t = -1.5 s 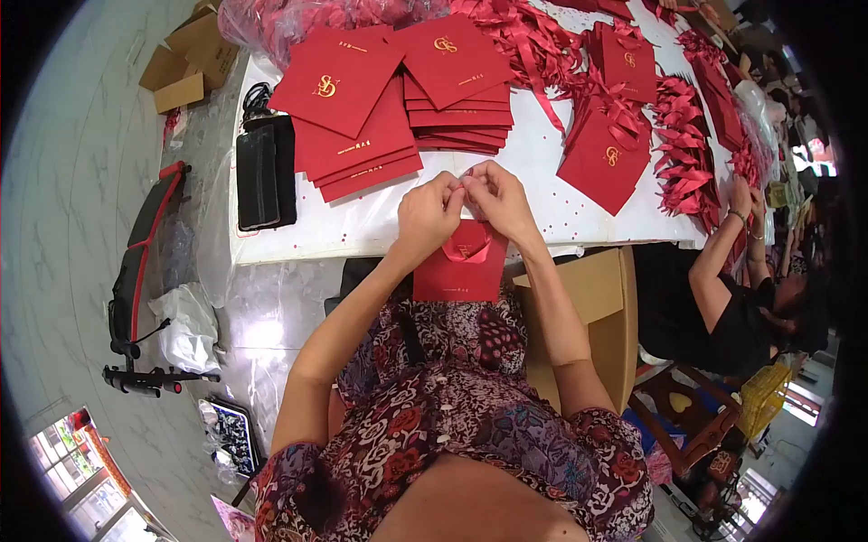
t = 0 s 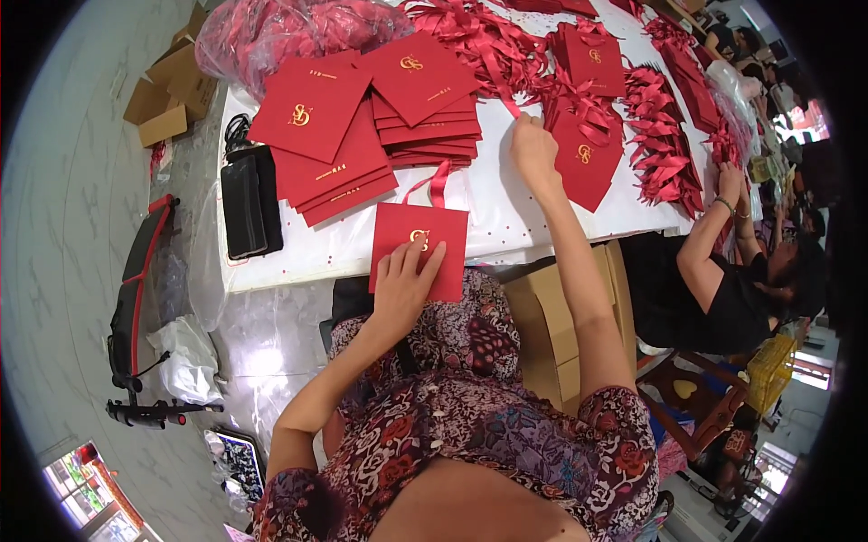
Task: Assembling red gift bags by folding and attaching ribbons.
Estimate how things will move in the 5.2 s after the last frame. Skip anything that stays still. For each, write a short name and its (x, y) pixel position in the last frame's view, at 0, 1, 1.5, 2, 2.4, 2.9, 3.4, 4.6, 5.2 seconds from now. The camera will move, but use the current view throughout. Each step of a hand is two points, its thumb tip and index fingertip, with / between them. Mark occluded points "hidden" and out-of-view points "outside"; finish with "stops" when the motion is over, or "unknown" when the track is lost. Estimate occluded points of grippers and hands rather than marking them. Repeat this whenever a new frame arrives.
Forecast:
red satin ribbon: (435, 184) (420, 185) (421, 186) (420, 185) (410, 192) (419, 192) (428, 200) (417, 191) (421, 189)
red satin ribbon: (511, 107) (502, 184) (505, 188) (522, 207) (517, 216) (508, 229) (485, 237) (448, 228) (472, 217)
left hand: (421, 280)/(443, 244) (433, 231)/(421, 204) (429, 220)/(426, 217) (434, 232)/(429, 211) (430, 230)/(432, 215) (434, 239)/(432, 228) (450, 250)/(443, 238) (403, 236)/(406, 239) (393, 237)/(378, 223)
right hand: (516, 130)/(521, 123) (446, 220)/(441, 208) (436, 222)/(437, 212) (451, 228)/(454, 222) (446, 227)/(454, 224) (442, 232)/(449, 231) (452, 191)/(451, 195) (470, 201)/(474, 188) (414, 235)/(414, 225)

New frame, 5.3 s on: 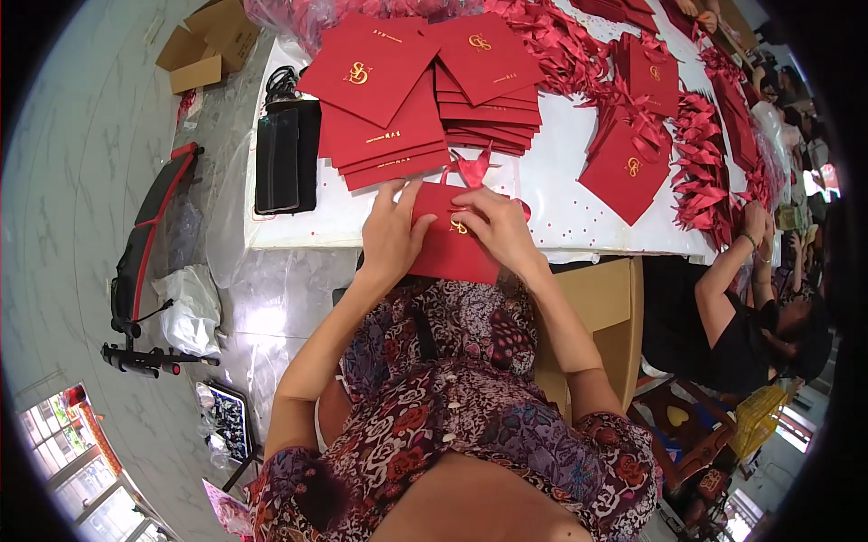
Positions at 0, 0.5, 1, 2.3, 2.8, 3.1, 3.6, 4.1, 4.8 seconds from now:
red gift bag with gold logo: (454, 234) (462, 234) (477, 236) (479, 241) (476, 246) (475, 256) (473, 260) (474, 255) (499, 244)
red satin ribbon: (471, 168) (471, 169) (477, 168) (467, 171) (483, 172) (478, 194) (474, 170) (479, 171) (512, 177)
red satin ribbon: (522, 209) (527, 209) (537, 197) (534, 213) (511, 265) (484, 262) (477, 254) (487, 255) (516, 207)
left hand: (433, 213)/(421, 186) (452, 213)/(450, 205) (455, 212)/(450, 185) (459, 213)/(453, 202) (464, 224)/(467, 216) (471, 229)/(461, 224) (468, 200)/(457, 186) (473, 190)/(472, 184) (471, 222)/(461, 176)
right hand: (459, 214)/(461, 202) (463, 213)/(470, 207) (471, 205)/(480, 203) (467, 216)/(472, 206) (469, 207)/(467, 215) (480, 169)/(479, 177) (474, 188)/(485, 186) (483, 182)/(481, 178) (548, 152)/(556, 135)

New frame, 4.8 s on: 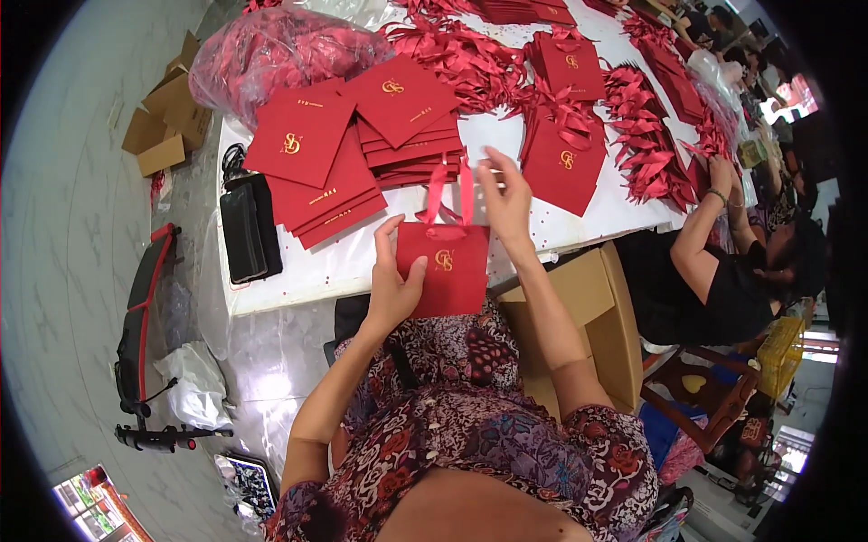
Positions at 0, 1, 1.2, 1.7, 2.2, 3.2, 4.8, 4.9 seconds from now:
red gift bag with gold logo: (442, 268) (551, 172) (557, 159) (566, 177) stops
red satin ribbon: (448, 203) (558, 117) (561, 109) hidden hidden hidden hidden hidden
red satin ribbon: (446, 230) (568, 134) (573, 125) (574, 132) stops
red gift bag with gold logo: (400, 99) (397, 95) (403, 110) (439, 210) (424, 236) (407, 256) stops
red gift bag with gold logo: (300, 135) (300, 135) (300, 135) (300, 135) (300, 135) (305, 167) (361, 232) (361, 234)
red satin ribbon: hidden hidden hidden hidden (478, 108) (477, 138) (473, 291) (474, 292)
left hand: (420, 254)/(400, 215) (425, 158)/(428, 117) (419, 163)/(433, 125) (437, 273)/(459, 244) (429, 292)/(445, 268) (377, 249)/(378, 237) (385, 240)/(355, 203) (384, 240)/(355, 203)
right hand: (479, 170)/(484, 152) (527, 188)/(563, 164) (537, 175)/(562, 151) (491, 128)/(487, 112) (485, 127)/(483, 123) (492, 161)/(496, 160) (432, 224)/(434, 218) (432, 222)/(436, 217)

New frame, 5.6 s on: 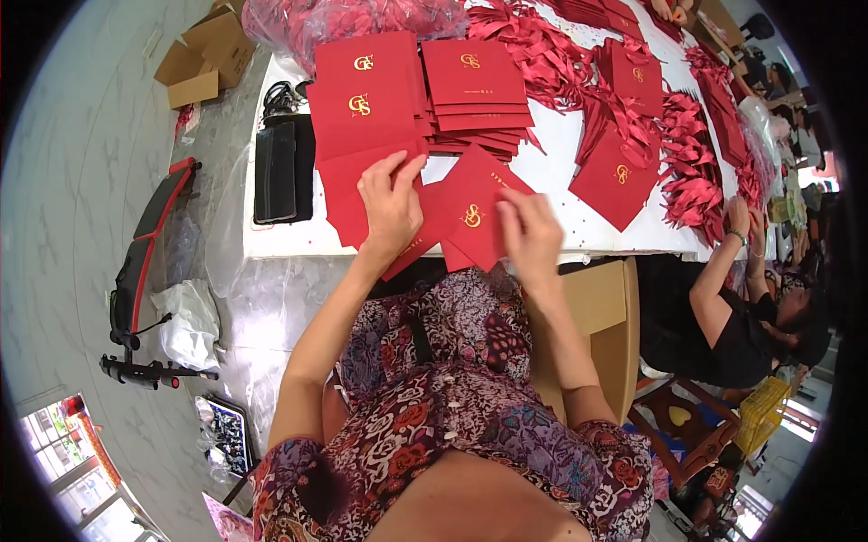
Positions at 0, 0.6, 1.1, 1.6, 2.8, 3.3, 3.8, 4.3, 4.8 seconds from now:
red gift bag with gold logo: (404, 228) (431, 205) (489, 205) (481, 205) (501, 180) stops
red gift bag with gold logo: (361, 214) (374, 202) (378, 229) (388, 278) (428, 240) (473, 212) (469, 225) (463, 233) (463, 236)
red satin ribbon: (510, 268) (508, 275) (520, 266) (510, 273) (494, 267) (519, 252) (514, 261) stops
left hand: (411, 186)/(418, 159) (382, 176)/(361, 148) (341, 191)/(326, 191) (370, 207)/(361, 203) (394, 156)/(389, 179) (449, 200)/(435, 172) (465, 192)/(464, 170) (466, 202)/(469, 185) (467, 204)/(472, 187)
right hand: (503, 205)/(506, 194) (482, 201)/(489, 199) (532, 210)/(538, 215) (497, 199)/(485, 170) (477, 207)/(477, 206) (526, 219)/(534, 212) (491, 187)/(494, 181) (486, 199)/(491, 197) (484, 202)/(490, 200)

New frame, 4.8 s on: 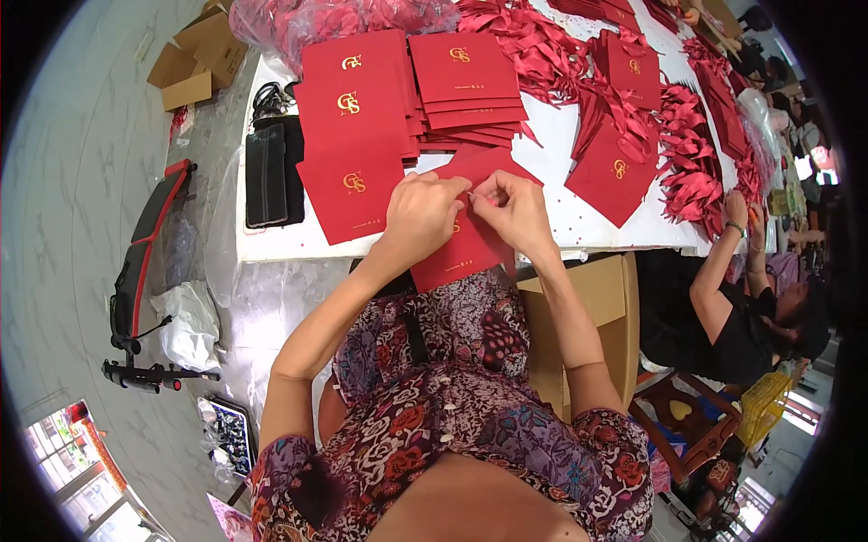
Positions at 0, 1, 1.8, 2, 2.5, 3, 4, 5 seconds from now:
red gift bag with gold logo: (454, 234) (437, 247) (444, 233) (456, 219) (463, 214) (463, 214) (470, 219) (460, 234)
red satin ribbon: (509, 262) (474, 247) (484, 211) (497, 189) (490, 187) (500, 179) (511, 192) (490, 247)
left hand: (458, 202)/(463, 185) (459, 236)/(459, 225) (454, 188)/(445, 179) (469, 175)/(460, 165) (469, 219)/(466, 207) (450, 217)/(451, 219) (439, 190)/(441, 185) (460, 217)/(454, 208)
right hand: (475, 199)/(482, 197) (467, 220)/(470, 228) (491, 244)/(507, 234) (493, 219)/(501, 225) (511, 166)/(496, 172) (458, 218)/(464, 196) (452, 195)/(464, 194) (470, 200)/(469, 202)

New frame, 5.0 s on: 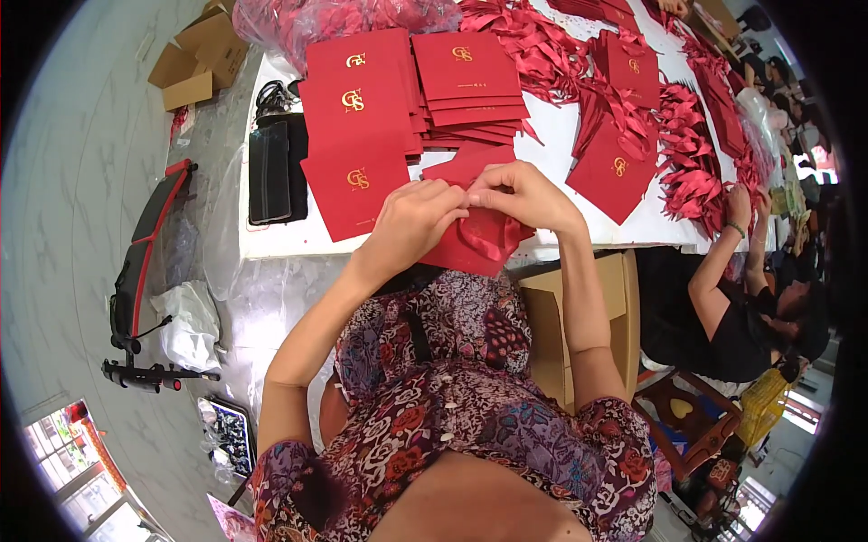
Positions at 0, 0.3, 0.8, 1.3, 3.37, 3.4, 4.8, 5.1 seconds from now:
red gift bag with gold logo: (464, 230) (455, 229) (455, 253) (461, 267) (487, 250) (487, 250) (470, 229) (481, 233)
red satin ribbon: (494, 244) (489, 236) (460, 252) (464, 257) (523, 201) (520, 199) (470, 152) (488, 156)
left hand: (464, 214)/(458, 205) (467, 201)/(455, 192) (444, 195)/(427, 205) (456, 199)/(448, 209) (420, 296)/(406, 213) (434, 315)/(414, 222) (460, 267)/(482, 213) (458, 270)/(496, 222)
right hand: (474, 197)/(473, 199) (466, 178)/(460, 183) (506, 173)/(516, 188) (466, 208)/(468, 202) (530, 164)/(518, 169) (528, 162)/(516, 167) (513, 190)/(524, 166) (519, 194)/(535, 182)

